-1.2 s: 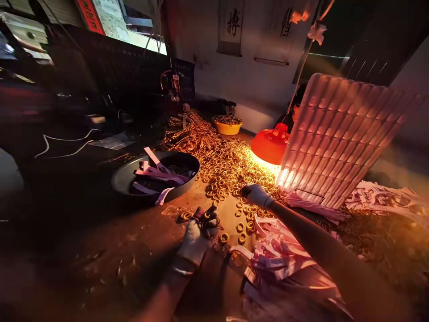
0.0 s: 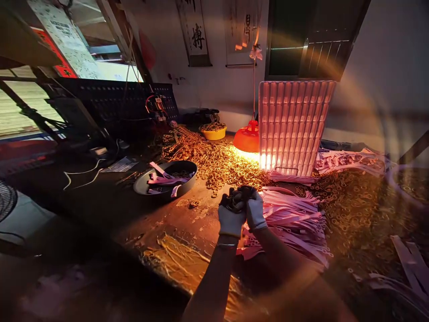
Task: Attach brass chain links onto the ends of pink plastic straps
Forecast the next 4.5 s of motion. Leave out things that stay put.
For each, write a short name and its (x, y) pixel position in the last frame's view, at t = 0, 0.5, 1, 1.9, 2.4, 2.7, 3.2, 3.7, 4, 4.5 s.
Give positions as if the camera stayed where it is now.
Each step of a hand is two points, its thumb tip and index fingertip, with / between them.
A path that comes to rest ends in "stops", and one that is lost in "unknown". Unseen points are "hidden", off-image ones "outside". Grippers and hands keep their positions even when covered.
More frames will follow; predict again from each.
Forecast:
handful of brass rings: (237, 201) (225, 201) (222, 211) (215, 230) (268, 272) (296, 278) (303, 283) (306, 301) (309, 317) (304, 302)
right hand: (241, 192)/(239, 189) (221, 205)/(219, 199) (238, 184)/(234, 181) (283, 291)/(268, 271) (295, 291)/(284, 269) (295, 284)/(289, 270) (303, 281)/(302, 269) (315, 315)/(301, 281) outside (306, 310)/(308, 320)

